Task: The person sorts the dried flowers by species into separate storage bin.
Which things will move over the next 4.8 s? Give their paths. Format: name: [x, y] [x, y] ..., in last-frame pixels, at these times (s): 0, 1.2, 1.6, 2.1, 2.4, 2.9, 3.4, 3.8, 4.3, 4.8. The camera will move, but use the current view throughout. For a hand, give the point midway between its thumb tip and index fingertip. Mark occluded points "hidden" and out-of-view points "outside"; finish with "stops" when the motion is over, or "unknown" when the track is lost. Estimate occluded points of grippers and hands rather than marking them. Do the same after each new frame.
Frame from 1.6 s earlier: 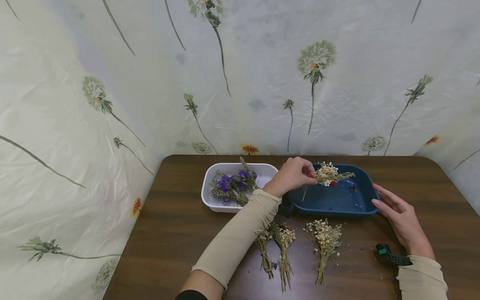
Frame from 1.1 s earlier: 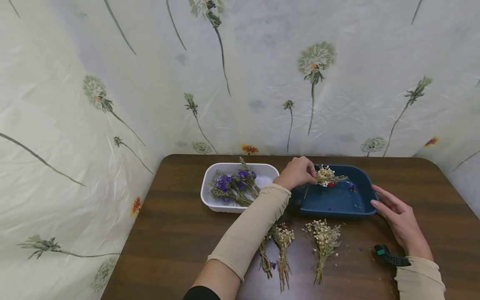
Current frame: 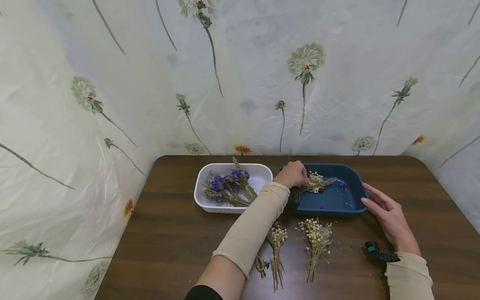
bushy bunch of white dried flowers: [317, 239] [317, 239] [317, 239] [317, 239] [320, 236] [322, 240] [327, 243] [330, 244] [332, 242] [332, 225]
left hand: [314, 183] [307, 189] [314, 220] [325, 252] [324, 255] [318, 251] [322, 251] [323, 251] [324, 247] [324, 231]

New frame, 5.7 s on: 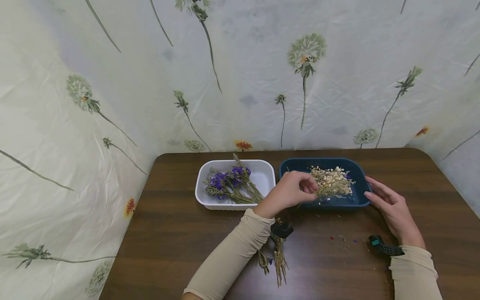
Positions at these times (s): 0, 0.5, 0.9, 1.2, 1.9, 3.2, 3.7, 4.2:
left hand: [324, 193] [325, 186] [327, 187] [330, 188] [327, 191] [326, 185] [311, 196] [296, 220]

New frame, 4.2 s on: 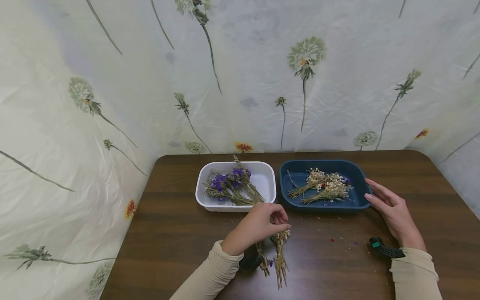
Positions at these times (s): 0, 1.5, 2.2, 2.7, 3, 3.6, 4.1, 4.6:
long-stemmed bunch of white and red dried flowers: [282, 239] [294, 242] [298, 241] [301, 238] [303, 233] [308, 241] [314, 240] [313, 214]
left hand: [296, 222] [292, 249] [297, 247] [300, 244] [301, 240] [304, 247] [309, 245] [310, 220]

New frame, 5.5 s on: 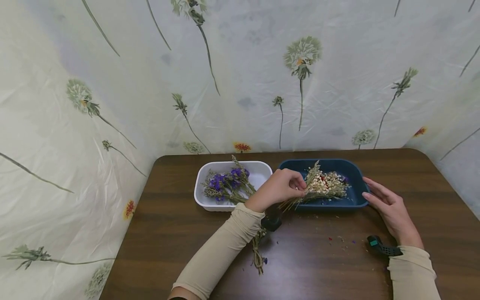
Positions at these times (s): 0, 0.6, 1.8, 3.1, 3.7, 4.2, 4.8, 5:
left hand: [312, 191] [320, 184] [324, 187] [308, 184] [297, 205] [281, 230] [265, 241] [264, 240]

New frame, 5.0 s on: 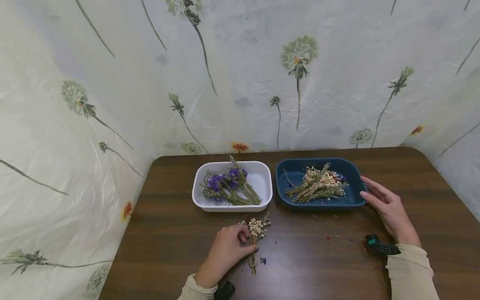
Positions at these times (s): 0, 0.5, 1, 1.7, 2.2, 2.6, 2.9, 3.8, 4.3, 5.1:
short bunch of white and red dried flowers with a green sprig: [256, 230] [265, 239] [266, 240] [267, 240] [270, 239] [272, 235] [276, 229] [289, 196] [299, 183] [310, 174]
left hand: [262, 240] [263, 239] [263, 240] [266, 243] [267, 242] [270, 238] [273, 233] [286, 203] [295, 189] [308, 179]

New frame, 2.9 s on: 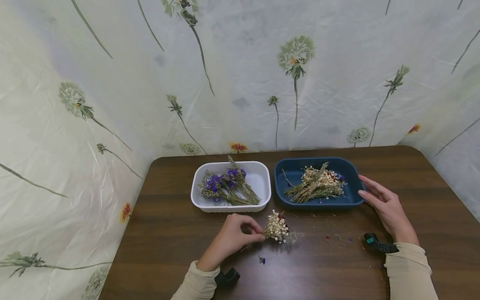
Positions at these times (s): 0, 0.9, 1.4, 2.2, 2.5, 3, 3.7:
short bunch of white and red dried flowers with a green sprig: [275, 228] [288, 196] [297, 182] [309, 174] [312, 175] stops
left hand: [272, 232] [284, 202] [294, 189] [307, 178] [311, 180] stops

